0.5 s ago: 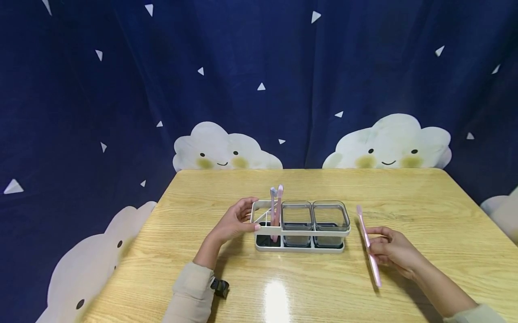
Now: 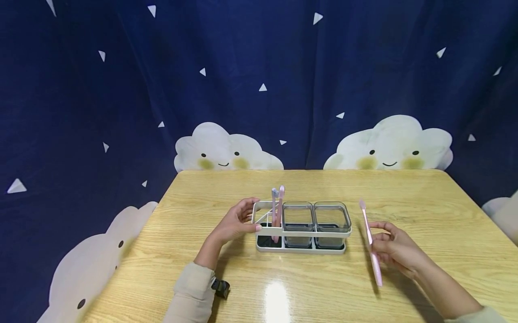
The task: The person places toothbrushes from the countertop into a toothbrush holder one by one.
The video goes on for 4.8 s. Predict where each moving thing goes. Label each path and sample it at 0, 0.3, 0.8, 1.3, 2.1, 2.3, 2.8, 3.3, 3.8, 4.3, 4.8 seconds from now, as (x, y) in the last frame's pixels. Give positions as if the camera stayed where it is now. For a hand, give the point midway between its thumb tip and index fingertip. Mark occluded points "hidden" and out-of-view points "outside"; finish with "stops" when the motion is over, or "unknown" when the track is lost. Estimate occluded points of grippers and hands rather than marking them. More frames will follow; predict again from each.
pink toothbrush: (371, 243) (375, 236) (375, 222) (366, 211) (344, 192) (337, 189) (318, 186) (296, 192) (283, 200) (280, 209) (279, 217)
right hand: (370, 236) (374, 230) (374, 219) (367, 209) (343, 195) (337, 191) (318, 189) (298, 194) (285, 201) (282, 208) (281, 217)

